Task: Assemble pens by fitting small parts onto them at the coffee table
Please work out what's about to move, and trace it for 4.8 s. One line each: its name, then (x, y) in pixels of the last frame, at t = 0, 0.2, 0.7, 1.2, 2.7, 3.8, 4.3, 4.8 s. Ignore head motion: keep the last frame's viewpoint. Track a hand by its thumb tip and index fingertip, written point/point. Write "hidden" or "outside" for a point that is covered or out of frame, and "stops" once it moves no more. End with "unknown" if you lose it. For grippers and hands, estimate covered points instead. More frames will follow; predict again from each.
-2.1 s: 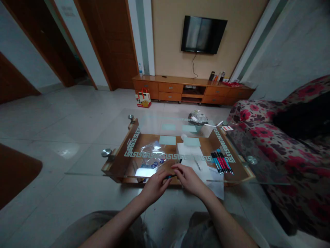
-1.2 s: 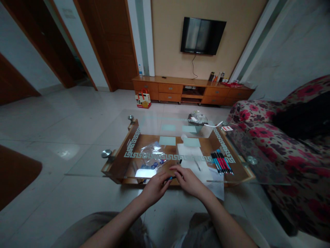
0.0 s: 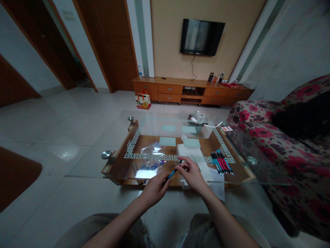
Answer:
blue and black pen: (172, 174) (172, 175) (165, 171) (166, 172) (170, 173) stops
left hand: (170, 181)/(173, 176) (170, 181)/(172, 180) (167, 176)/(169, 176) (168, 176)/(169, 178) (170, 180)/(171, 182) (172, 182)/(172, 184) (171, 182)/(170, 187) (171, 182)/(170, 187)
right hand: (178, 166)/(178, 159) (177, 167)/(178, 159) (188, 160)/(185, 163) (180, 174)/(178, 160) (185, 161)/(182, 156) (187, 159)/(183, 156) (186, 161)/(182, 158) (185, 161)/(181, 159)

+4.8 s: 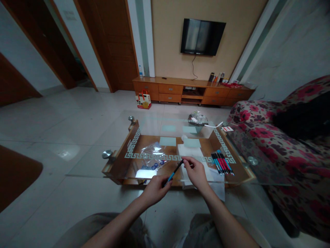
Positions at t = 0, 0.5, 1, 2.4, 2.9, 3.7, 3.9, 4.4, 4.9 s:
blue and black pen: (173, 174) (172, 174) (172, 175) (166, 180) (166, 180) (166, 180) (165, 179) (162, 177) (162, 177)
left hand: (171, 182)/(171, 187) (171, 181)/(172, 184) (171, 181)/(171, 185) (171, 180)/(174, 177) (169, 181)/(171, 180) (168, 182)/(171, 180) (169, 182)/(171, 178) (166, 175)/(168, 174) (165, 177)/(168, 176)
right hand: (186, 161)/(182, 158) (182, 163)/(180, 159) (180, 166)/(178, 162) (178, 165)/(176, 165) (178, 166)/(176, 166) (178, 167)/(175, 167) (178, 167)/(175, 167) (181, 171)/(177, 168) (181, 173)/(176, 163)

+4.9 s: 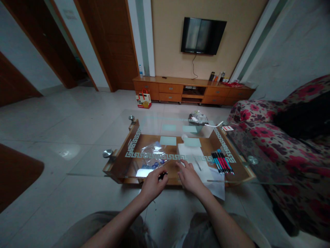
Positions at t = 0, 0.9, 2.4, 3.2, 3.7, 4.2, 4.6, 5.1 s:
right hand: (181, 172)/(176, 163) (179, 169)/(177, 167) (175, 171)/(173, 169) (174, 175)/(172, 173) (173, 176)/(172, 175) stops

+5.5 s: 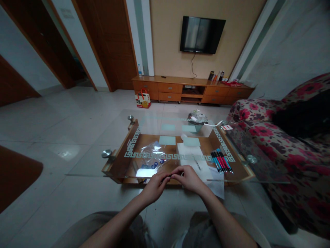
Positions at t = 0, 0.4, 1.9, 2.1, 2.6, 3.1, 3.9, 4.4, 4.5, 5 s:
blue and black pen: (168, 178) (168, 177) (167, 177) (167, 177) (168, 178) (168, 178) (172, 171) (176, 173) (176, 173) (179, 167)
left hand: (170, 178)/(174, 178) (170, 179)/(173, 180) (171, 179)/(172, 179) (171, 179)/(173, 178) (171, 180)/(173, 178) (169, 181)/(168, 181) (170, 176)/(173, 172) (174, 192)/(174, 180) (175, 194)/(174, 180) (179, 194)/(179, 171)
right hand: (172, 177)/(171, 176) (173, 177)/(171, 177) (172, 173)/(174, 177) (173, 174)/(174, 178) (173, 173)/(175, 178) (172, 174)/(175, 184) (172, 169)/(173, 171) (176, 165)/(180, 170) (176, 165)/(180, 170) (178, 163)/(176, 160)

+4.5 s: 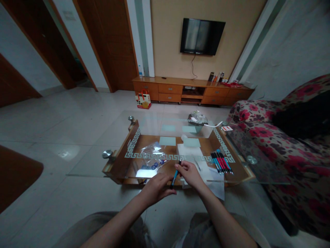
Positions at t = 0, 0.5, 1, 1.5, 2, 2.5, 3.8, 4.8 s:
blue and black pen: (176, 174) (179, 167) hidden hidden hidden hidden hidden hidden
bunch of blue and red pens: (222, 163) (222, 163) (222, 163) (220, 160) (216, 157) (188, 159) hidden (125, 161)
left hand: (175, 194)/(174, 181) (179, 195)/(179, 171) (181, 177)/(180, 174) (181, 174)/(179, 174) (181, 174)/(180, 174) (193, 172)/(192, 164) unknown
right hand: (176, 165)/(180, 170) (178, 163)/(177, 161) (214, 163)/(213, 163) (212, 161)/(223, 158) (211, 160)/(213, 157) (183, 150)/(181, 151) (190, 161)/(190, 152) (194, 159)/(194, 152)

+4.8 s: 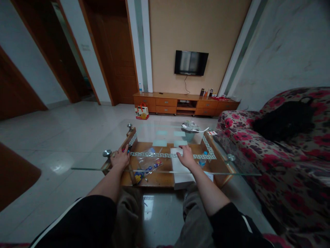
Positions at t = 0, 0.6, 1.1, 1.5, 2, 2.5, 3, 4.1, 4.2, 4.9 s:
left hand: (130, 151)/(128, 145) (158, 155)/(156, 154) (160, 154)/(159, 153) (160, 155)/(161, 152) (160, 155)/(160, 154) (160, 155)/(161, 154) (160, 154)/(161, 155) (160, 155)/(160, 155) stops
right hand: (179, 152)/(179, 147) (163, 148)/(161, 154) (166, 147)/(167, 155) (167, 148)/(167, 155) (166, 150)/(167, 157) (165, 150)/(166, 157) (165, 151)/(165, 156) (168, 149)/(168, 157) (167, 150)/(169, 157) (166, 153)/(166, 154)

